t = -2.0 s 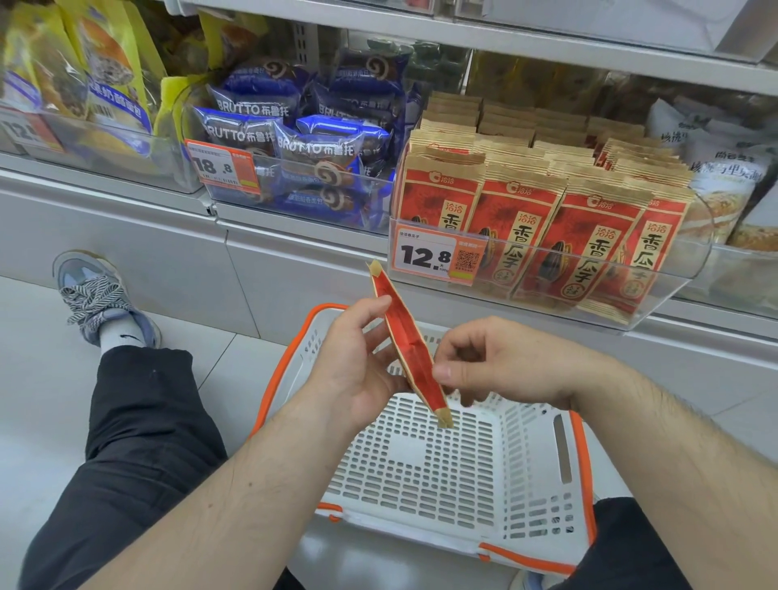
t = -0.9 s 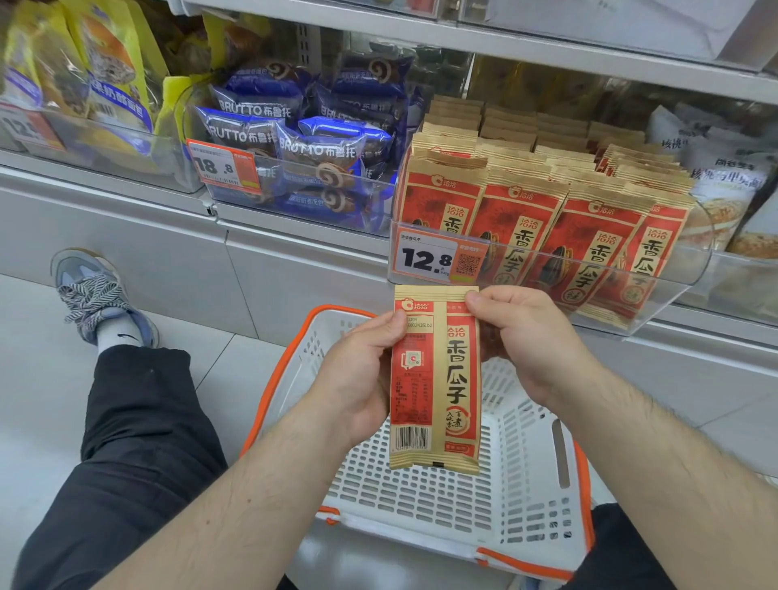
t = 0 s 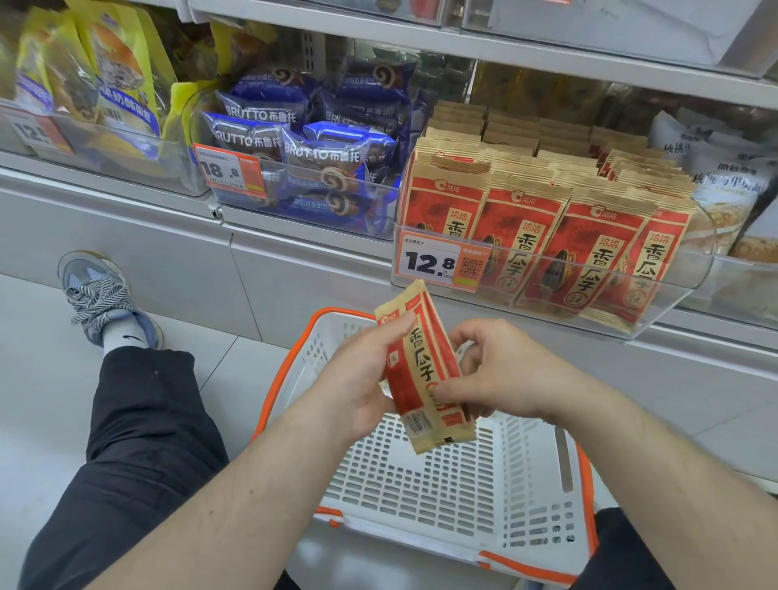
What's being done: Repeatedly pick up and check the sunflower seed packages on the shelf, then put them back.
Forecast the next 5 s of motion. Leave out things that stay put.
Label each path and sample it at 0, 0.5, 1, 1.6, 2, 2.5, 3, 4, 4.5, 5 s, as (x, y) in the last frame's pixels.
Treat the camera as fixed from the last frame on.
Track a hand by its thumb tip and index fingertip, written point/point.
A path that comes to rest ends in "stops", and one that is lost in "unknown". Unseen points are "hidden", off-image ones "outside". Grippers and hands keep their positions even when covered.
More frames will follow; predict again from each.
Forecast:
red and tan sunflower seed packet: (424, 367) (432, 400) (426, 379) (412, 360) (421, 355) (435, 339) (455, 264) (462, 128) hidden hidden
red and tan sunflower seed packet: (440, 223) (440, 223) (440, 223) (440, 223) (440, 223) (440, 223) (440, 223) (440, 223) (447, 160) (388, 37)
left hand: (415, 314)/(429, 329) (439, 378)/(466, 354) (434, 352)/(441, 344) (412, 335)/(416, 335) (411, 321)/(449, 333) (412, 299)/(439, 308) (444, 197)/(466, 211) (458, 179)/(460, 179) (425, 112)/(447, 115) outside
right hand: (435, 395)/(440, 364) (442, 324)/(445, 354) (427, 338)/(444, 368) (433, 409)/(446, 420) (420, 370)/(421, 366) (459, 302)/(455, 305) (491, 234)/(485, 244) (483, 118)/(484, 109) (488, 119)/(475, 121) (476, 130)/(459, 135)

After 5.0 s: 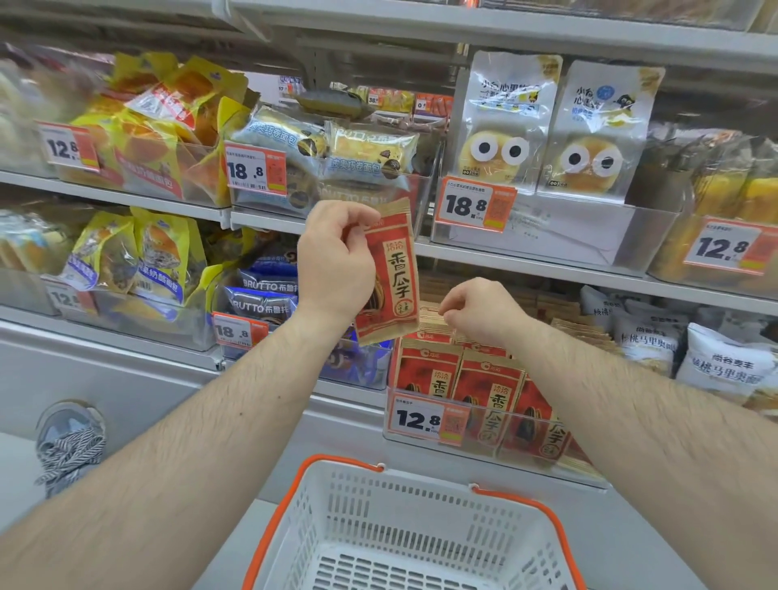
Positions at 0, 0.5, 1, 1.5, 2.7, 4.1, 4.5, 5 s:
red and tan sunflower seed packet: (384, 273) (370, 365) (414, 476) (427, 523) (427, 522) (420, 491) (416, 536) (426, 556)
left hand: (353, 224)/(373, 218) (349, 298)/(371, 299) (390, 415)/(402, 407) (399, 437)/(422, 442) (392, 440)/(407, 434) (395, 466)/(414, 470) (448, 503)/(438, 506) (447, 494)/(436, 483)
right hand: (448, 313)/(435, 315) (437, 318)/(427, 318) (418, 405)/(426, 398) (448, 437)/(444, 471) (444, 449)/(436, 478) (442, 526)/(439, 498) (418, 502)/(426, 511) (435, 479)/(446, 508)

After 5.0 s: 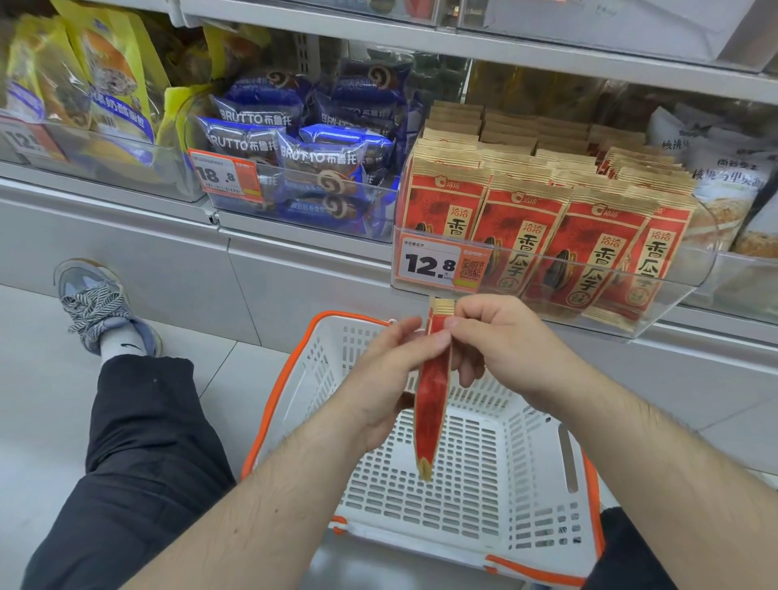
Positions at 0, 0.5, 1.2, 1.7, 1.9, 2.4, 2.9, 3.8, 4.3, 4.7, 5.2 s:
red and tan sunflower seed packet: (432, 389) (441, 394) (423, 363) (426, 364) (418, 366) (430, 372) (434, 381) (433, 375) (430, 339) (430, 339) (421, 366)
left hand: (458, 332)/(447, 327) (447, 318)/(459, 359) (413, 297)/(423, 321) (412, 298)/(424, 321) (401, 302)/(424, 318) (387, 301)/(431, 317) (391, 307)/(422, 312) (377, 296)/(402, 297) (389, 302)/(410, 298) (388, 305)/(415, 312) (420, 325)/(422, 336)
right hand: (445, 321)/(456, 347) (447, 316)/(457, 340) (449, 402)/(460, 419) (451, 402)/(462, 421) (445, 370)/(462, 376) (434, 352)/(449, 346) (457, 306)/(464, 342) (444, 329)/(446, 364) (450, 348)/(449, 361) (453, 372)/(439, 357) (432, 411)/(433, 374)

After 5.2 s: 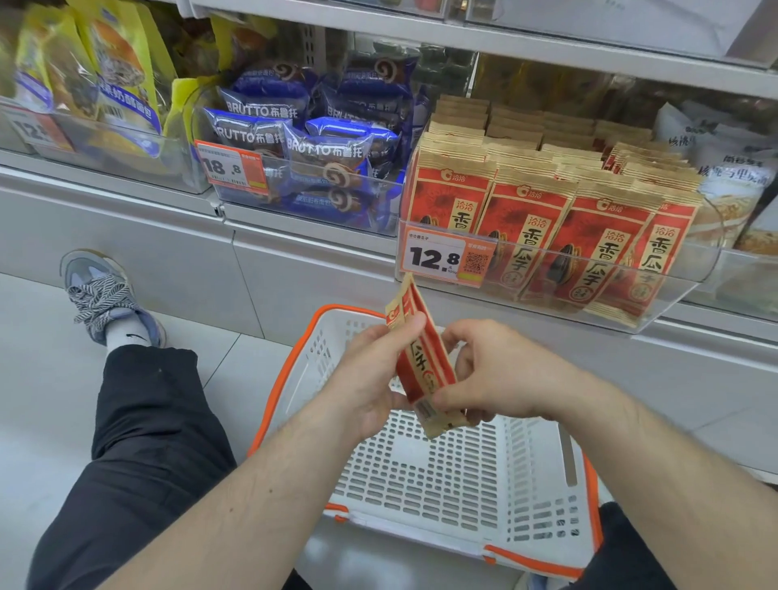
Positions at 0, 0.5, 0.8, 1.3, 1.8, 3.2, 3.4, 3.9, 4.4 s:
red and tan sunflower seed packet: (424, 358) (439, 385) (444, 394) (446, 393) (422, 353) (435, 365) (430, 362) (428, 362) (442, 308)
left hand: (424, 317)/(426, 329) (452, 358)/(445, 328) (443, 334)/(456, 371) (441, 328)/(455, 368) (401, 302)/(420, 320) (392, 300)/(441, 321) (386, 302)/(425, 317) (390, 298)/(426, 312) (430, 235)/(450, 237)
right hand: (434, 402)/(436, 365) (450, 319)/(447, 346) (442, 325)/(448, 352) (440, 322)/(446, 350) (449, 390)/(460, 407) (426, 349)/(435, 351) (429, 339)/(431, 340) (448, 322)/(448, 336) (478, 277)/(468, 290)

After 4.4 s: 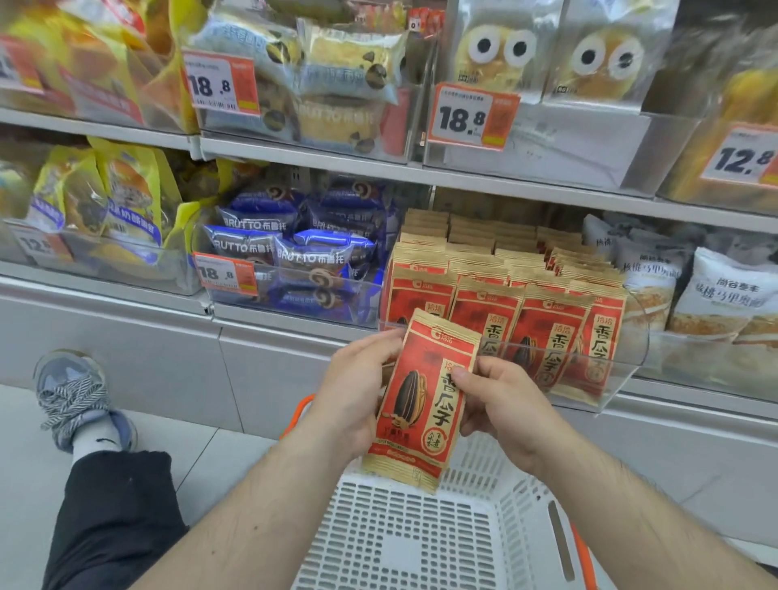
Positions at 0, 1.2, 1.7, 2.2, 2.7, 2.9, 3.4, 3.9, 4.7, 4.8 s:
red and tan sunflower seed packet: (422, 400) (446, 225) (418, 265) (428, 303) (426, 309) (415, 294) (417, 307) stops
red and tan sunflower seed packet: (418, 304) (418, 304) (417, 320) (366, 250) (368, 327) (388, 385) (429, 457) (431, 467) (421, 434) (423, 427)
left hand: (407, 339)/(424, 338) (412, 286)/(414, 280) (410, 287)/(409, 288) (328, 205)/(328, 201) (352, 261)/(357, 253) (366, 320)/(372, 311) (401, 371)/(410, 372) (390, 379)/(403, 387) (392, 379)/(412, 382) (398, 385)/(419, 386)
right hand: (451, 371)/(444, 382) (470, 206)/(464, 204) (434, 237)/(433, 234) (428, 283)/(439, 280) (423, 261)/(431, 253) (420, 254)/(435, 270) (440, 370)/(447, 398) (446, 376)/(448, 403) (430, 406)/(435, 428) (434, 398)/(437, 423)

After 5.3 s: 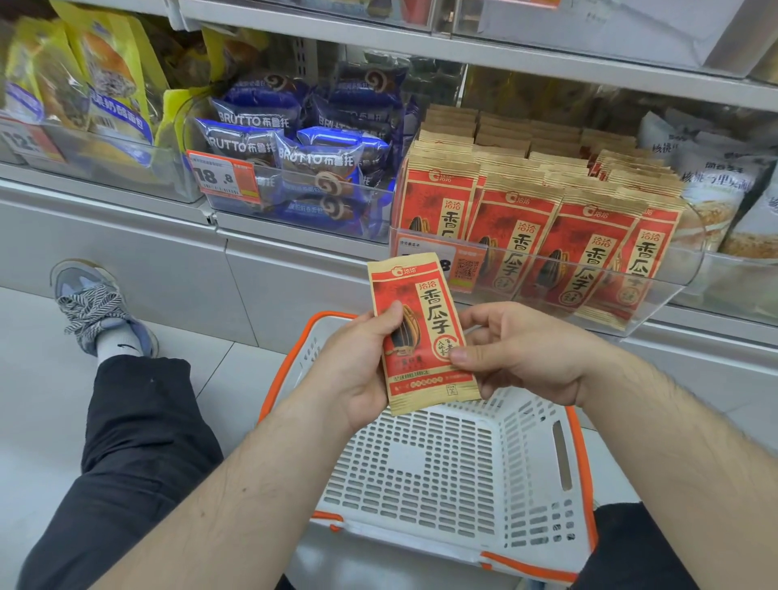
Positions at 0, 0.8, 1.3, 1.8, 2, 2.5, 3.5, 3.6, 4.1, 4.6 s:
red and tan sunflower seed packet: (423, 333) (422, 391) (433, 404) (425, 373) (417, 356) (422, 362) (424, 388) (413, 392) (430, 397) (435, 389)
left hand: (404, 304)/(426, 313) (460, 373)/(442, 338) (433, 332)/(453, 373) (410, 308)/(426, 333) (390, 296)/(412, 317) (391, 301)/(414, 323) (431, 327)/(433, 335) (418, 326)/(441, 349) (401, 319)/(433, 334) (396, 308)/(430, 309)
right hand: (448, 363)/(437, 346) (430, 317)/(437, 338) (438, 322)/(447, 349) (428, 328)/(445, 362) (434, 394)/(457, 416) (443, 392)/(450, 422) (397, 377)/(424, 375) (393, 379)/(422, 378) (442, 317)/(452, 340) (454, 303)/(467, 325)

